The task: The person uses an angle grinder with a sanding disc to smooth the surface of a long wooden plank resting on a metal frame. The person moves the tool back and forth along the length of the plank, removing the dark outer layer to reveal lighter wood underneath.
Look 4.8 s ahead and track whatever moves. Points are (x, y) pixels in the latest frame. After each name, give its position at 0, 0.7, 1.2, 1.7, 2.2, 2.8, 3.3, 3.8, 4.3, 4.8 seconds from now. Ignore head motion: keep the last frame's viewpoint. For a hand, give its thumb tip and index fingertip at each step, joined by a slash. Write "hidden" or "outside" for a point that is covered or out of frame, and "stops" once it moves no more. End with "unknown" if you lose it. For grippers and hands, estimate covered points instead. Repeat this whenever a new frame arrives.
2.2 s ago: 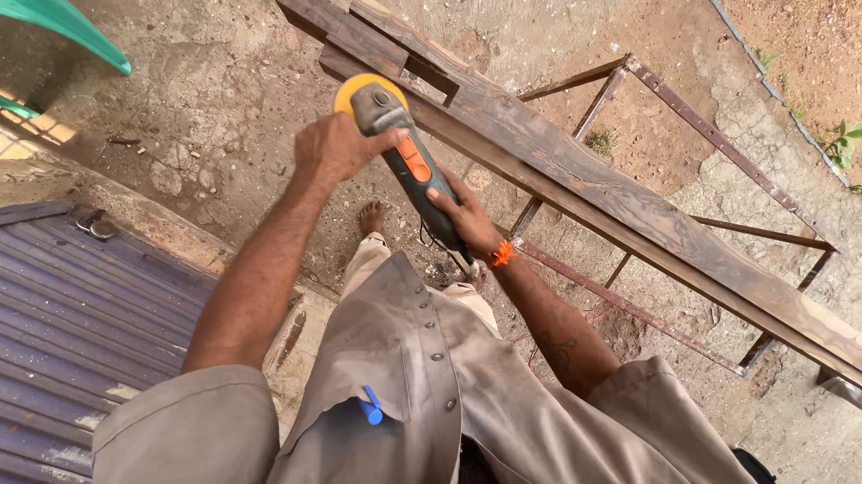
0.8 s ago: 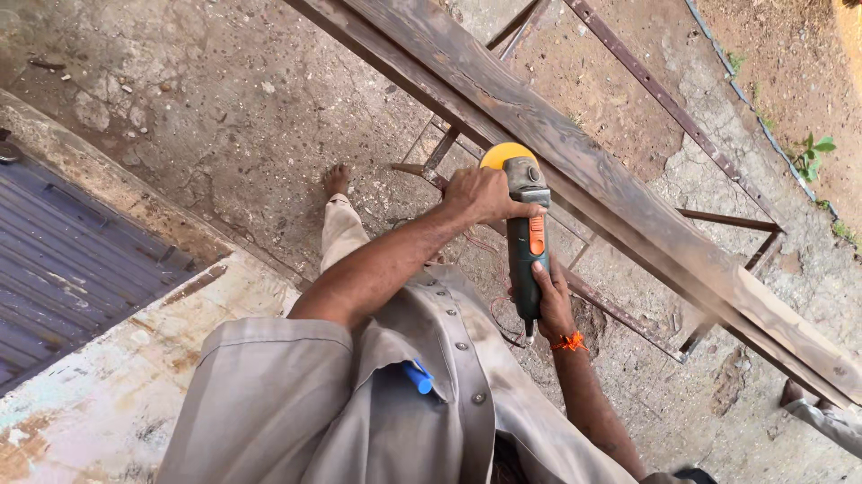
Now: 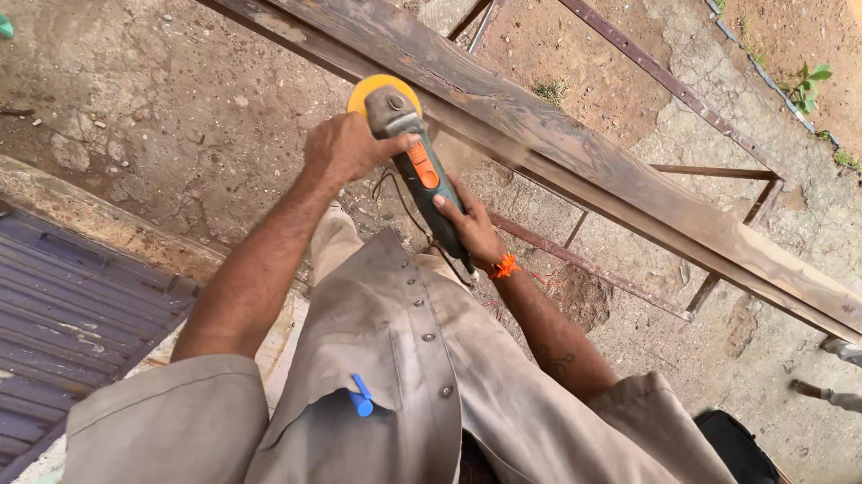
angle grinder with yellow disc: (412, 152) (431, 159) (378, 129) (246, 60) (532, 220) (553, 223) (604, 243) (810, 349) (744, 306) (841, 361)
left hand: (412, 145)/(362, 151) (435, 154)/(384, 158) (374, 121)/(331, 135) (232, 42)/(182, 68) (536, 210)/(480, 203) (557, 215)/(504, 219) (601, 233)/(543, 232) (830, 348)/(772, 328) (748, 297)/(699, 301) (853, 359)/(803, 346)
right hand: (436, 199)/(439, 173) (456, 205)/(457, 179) (409, 177)/(414, 151) (279, 102)/(292, 76) (552, 265)/(551, 233) (580, 264)/(574, 236) (639, 287)/(624, 253) (815, 378)/(801, 352) (775, 340)/(755, 311) (859, 394)/(842, 368)

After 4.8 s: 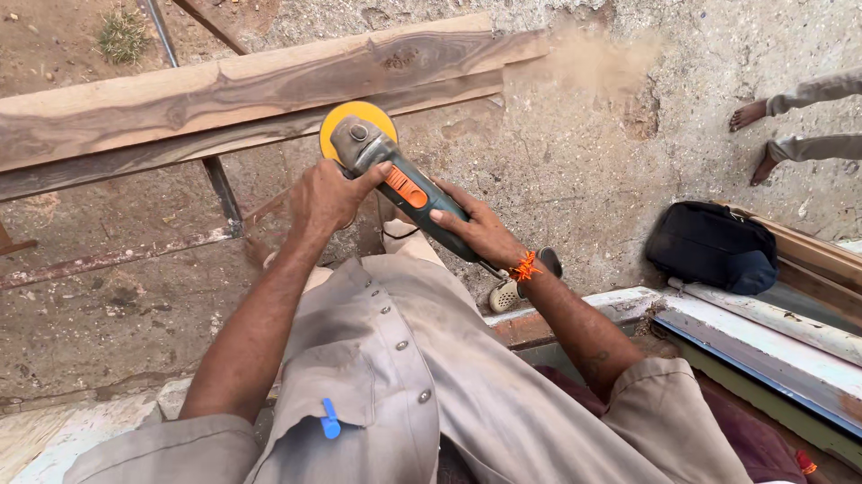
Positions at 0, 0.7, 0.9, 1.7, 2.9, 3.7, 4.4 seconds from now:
angle grinder with yellow disc: (395, 181) (581, 131) (524, 112) (281, 121) (90, 158) (354, 117) (548, 101)
left hand: (387, 173)/(348, 192) (595, 120)/(537, 108) (539, 97)/(481, 84) (273, 106)/(220, 118) (72, 143)/(47, 171) (356, 102)/(300, 108) (564, 83)/(509, 63)
right hand: (430, 218)/(429, 183) (597, 176)/(591, 155) (541, 152)/(533, 131) (319, 165)/(325, 131) (144, 193)/(155, 157) (389, 167)/(393, 134) (560, 146)/(559, 121)

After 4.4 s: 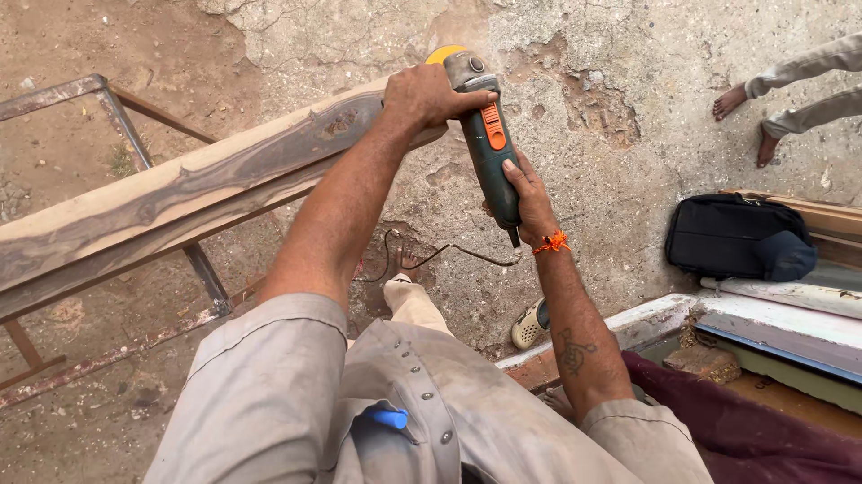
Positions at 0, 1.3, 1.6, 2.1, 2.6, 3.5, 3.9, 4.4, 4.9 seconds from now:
angle grinder with yellow disc: (483, 124) outside outside (91, 267) outside outside outside outside outside
left hand: (491, 104)/(441, 98) outside outside (70, 252)/(71, 236) outside outside outside outside outside
right hand: (504, 163)/(502, 140) (2, 345)/(19, 301) outside (98, 314)/(125, 281) outside outside outside outside outside

